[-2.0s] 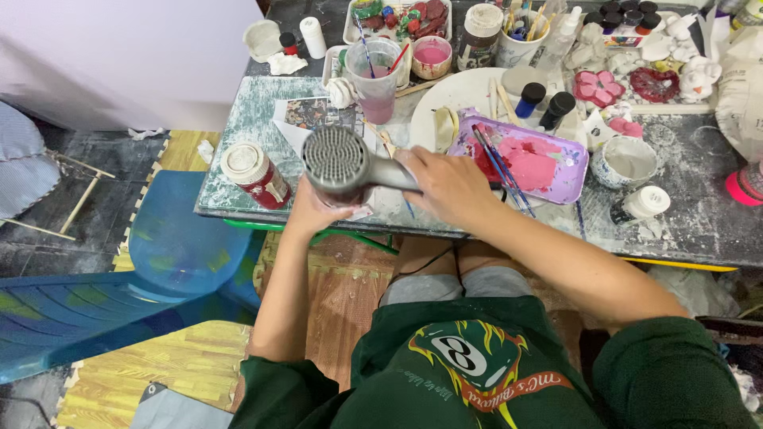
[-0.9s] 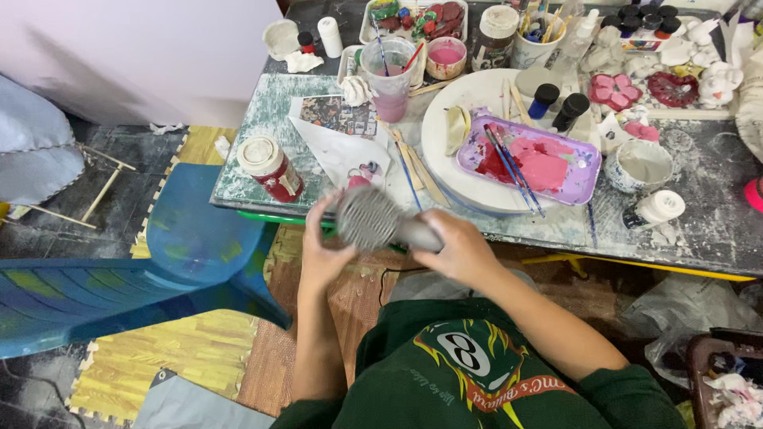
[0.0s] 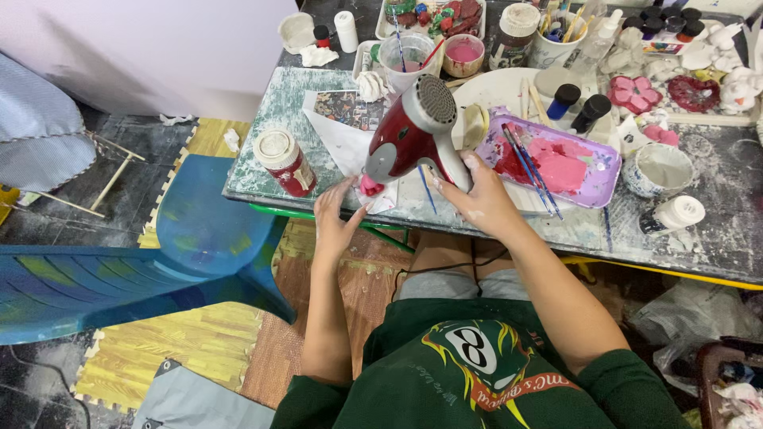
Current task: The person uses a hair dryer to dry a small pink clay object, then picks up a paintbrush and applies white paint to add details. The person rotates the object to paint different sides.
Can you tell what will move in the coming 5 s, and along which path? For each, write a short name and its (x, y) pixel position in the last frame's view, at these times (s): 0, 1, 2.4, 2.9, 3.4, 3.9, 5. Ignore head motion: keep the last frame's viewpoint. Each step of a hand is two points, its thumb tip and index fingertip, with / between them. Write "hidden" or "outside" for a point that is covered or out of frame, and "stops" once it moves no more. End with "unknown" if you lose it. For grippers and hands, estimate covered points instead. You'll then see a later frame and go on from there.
red and silver hair dryer: (411, 133) (428, 139) (404, 147) (409, 142) (386, 151) (384, 148) (394, 136)
left hand: (367, 208)/(353, 179) (376, 205)/(356, 174) (340, 184)/(347, 167) (346, 180)/(352, 168) (386, 198)/(355, 159) (384, 204)/(346, 157) (373, 211)/(335, 167)
right hand: (440, 187)/(452, 165) (453, 195)/(468, 164) (448, 197)/(454, 146) (453, 192)/(456, 140) (439, 189)/(430, 138) (441, 188)/(434, 135) (440, 178)/(439, 133)

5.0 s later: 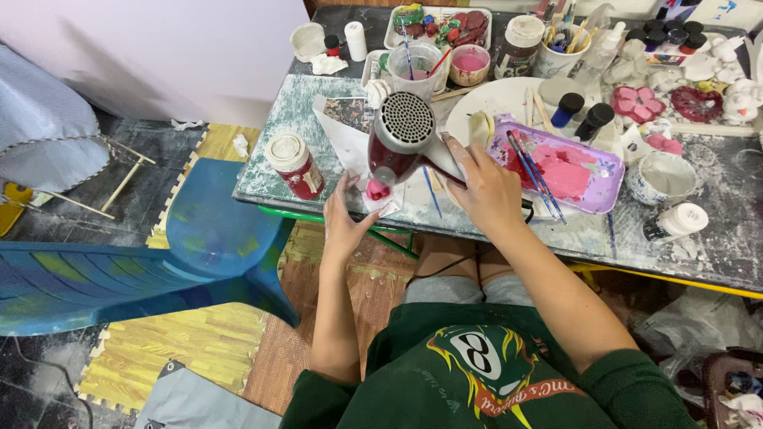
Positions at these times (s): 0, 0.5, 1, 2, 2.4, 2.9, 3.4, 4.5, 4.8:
red and silver hair dryer: (402, 141) (398, 143) (418, 136) (492, 115) (482, 115) (432, 125) (368, 140) (379, 143) (379, 143)
small pink clay figure: (377, 189) (377, 189) (377, 189) (378, 190) (377, 188) (351, 186) (361, 201) (544, 214) (555, 217)
left hand: (379, 215)/(343, 171) (378, 213)/(348, 175) (377, 216)/(346, 174) (385, 200)/(375, 170) (385, 199)/(377, 171) (356, 192)/(335, 162) (373, 218)/(348, 173) (534, 241)/(539, 189) (525, 214)/(497, 165)
right hand: (446, 183)/(446, 138) (442, 181)/(443, 138) (453, 178)/(467, 136) (496, 179)/(513, 149) (484, 181)/(498, 160) (439, 185)/(447, 177) (377, 180)/(384, 169) (557, 193)/(532, 180) (573, 195)/(531, 174)

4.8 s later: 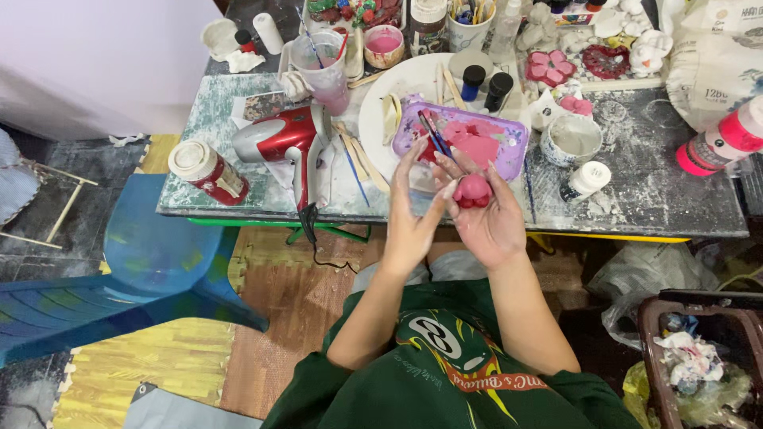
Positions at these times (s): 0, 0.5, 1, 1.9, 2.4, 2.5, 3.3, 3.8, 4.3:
small pink clay figure: (472, 191) (475, 198) (476, 201) (452, 201) (455, 209) (459, 211) (479, 222) (480, 224) (493, 223)
left hand: (449, 191)/(416, 145) (464, 187)/(425, 146) (476, 234)/(451, 174) (455, 225)/(453, 177) (450, 230)/(455, 184) (454, 232)/(461, 191) (469, 249)/(478, 202) (470, 243)/(477, 205) (487, 250)/(498, 191)
right hand: (496, 165)/(455, 149) (493, 173)/(455, 156) (503, 175)/(459, 160) (496, 202)/(459, 186) (468, 240)/(472, 191) (467, 239)/(475, 191) (491, 241)/(492, 204) (486, 248)/(495, 189) (509, 235)/(498, 198)

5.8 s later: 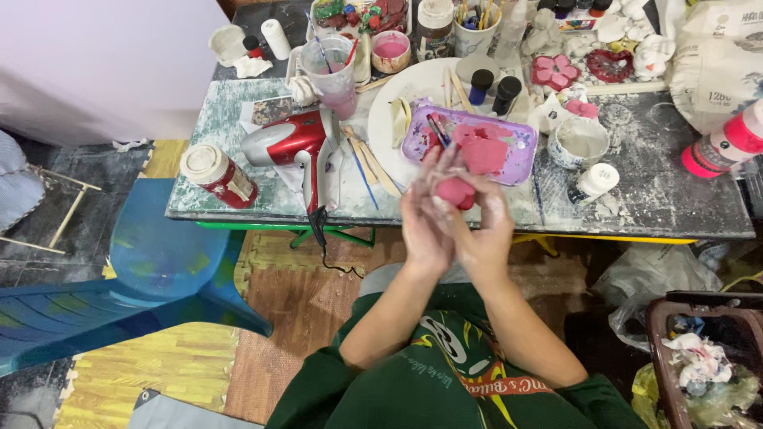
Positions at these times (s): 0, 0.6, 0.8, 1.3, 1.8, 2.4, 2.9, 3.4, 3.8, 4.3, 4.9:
small pink clay figure: (454, 193) (426, 205) (419, 202) (418, 194) (396, 188) (374, 185) (366, 187) (366, 187) (359, 189) (358, 193) (359, 203)
red paintbrush: (352, 51) (352, 51) (352, 51) (352, 51) (352, 51) (352, 51) (345, 39) (330, 46) (350, 55) (326, 25) (342, 13)
left hand: (408, 181)/(438, 148) (404, 178)/(429, 155) (402, 177)/(429, 152) (400, 168)/(426, 151) (372, 170)/(392, 149) (350, 167)/(370, 147) (346, 171)/(364, 152) (345, 173)/(363, 154) (338, 175)/(357, 155) (338, 175)/(357, 157) (336, 187)/(360, 171)
right hand: (440, 203)/(462, 175) (428, 229)/(436, 186) (426, 230)/(423, 191) (429, 228)/(425, 193) (483, 217)/(485, 189) (428, 115)/(424, 87) (352, 44)/(361, 22) (342, 48)/(349, 42) (356, 42)/(364, 36) (328, 19)/(336, 14) (358, 1)/(358, 10)

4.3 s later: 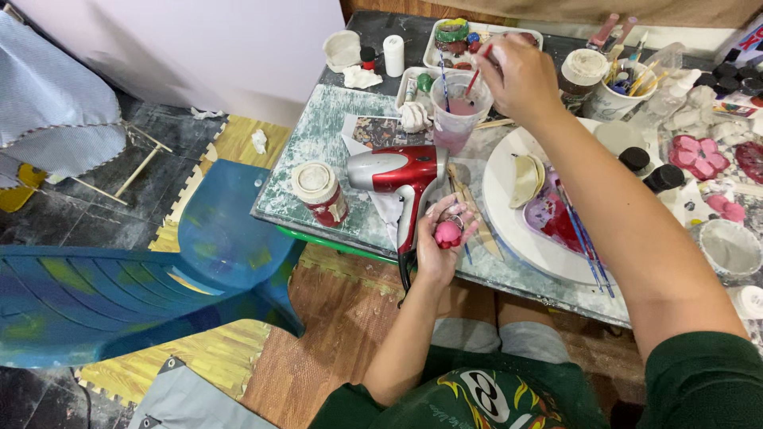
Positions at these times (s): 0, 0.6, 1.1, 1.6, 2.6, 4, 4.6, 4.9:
small pink clay figure: (447, 234) (446, 245) (443, 264) (450, 246) (455, 241) (571, 229) (564, 218) (593, 226)
red paintbrush: (478, 72) (507, 66) (513, 150) (440, 122) hidden outside outside outside
black paint bottle: (658, 182) (658, 182) (658, 182) (658, 182) (658, 182) (658, 182) (658, 182) (683, 193)
black bottle cap: (670, 175) (670, 175) (670, 175) (670, 175) (670, 175) (670, 175) (670, 175) (707, 175)
crumpled white tissue: (414, 116) (414, 116) (414, 116) (415, 119) (408, 128) (448, 132) stops
left hand: (431, 212)/(453, 197) (427, 223)/(455, 212) (427, 242)/(449, 226) (434, 223)/(457, 206) (442, 219)/(465, 204) (563, 196)/(599, 189) (562, 183)/(596, 180) (606, 190)/(636, 198)
right hand: (476, 62)/(484, 58) (520, 54)/(515, 62) (526, 144)/(524, 141) (438, 124)/(437, 119) (448, 105)/(443, 102) (690, 190)/(744, 193) (684, 183)/(737, 179) (719, 185)/outside

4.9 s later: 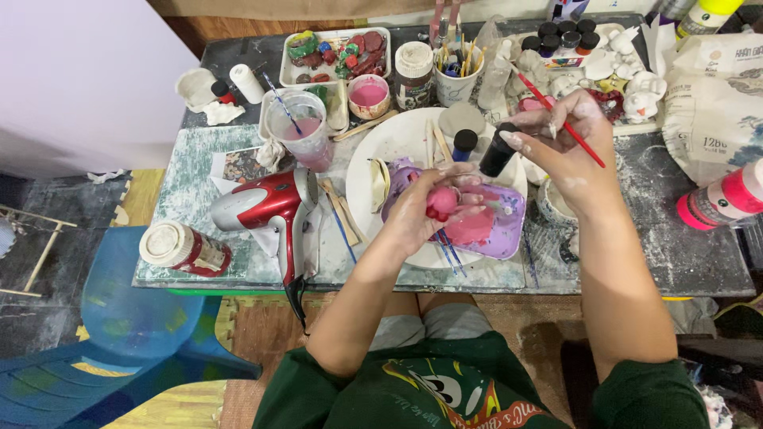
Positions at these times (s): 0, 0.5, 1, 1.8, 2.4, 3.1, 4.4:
small pink clay figure: (441, 203) (449, 211) (433, 210) (371, 203) (429, 210) stops
red paintbrush: (557, 113) (538, 121) (552, 125) (413, 111) (515, 115) (537, 139) (561, 127)
black paint bottle: (497, 155) (478, 169) (455, 167) (379, 158) (462, 144) (491, 155) (489, 156)
black bottle cap: (507, 135) (491, 146) (508, 136) (408, 131) (422, 135) stops
left hand: (440, 166)/(470, 166) (452, 178)/(472, 184) (430, 176)/(454, 180) (357, 170)/(380, 168) (412, 167)/(452, 173) (412, 180)/(437, 174) (416, 182)/(438, 172)
right hand: (517, 142)/(553, 123) (504, 152)/(539, 133) (518, 151)/(548, 132) (410, 148)/(416, 121) (471, 148)/(505, 118) (498, 153)/(527, 137) (534, 136)/(543, 127)

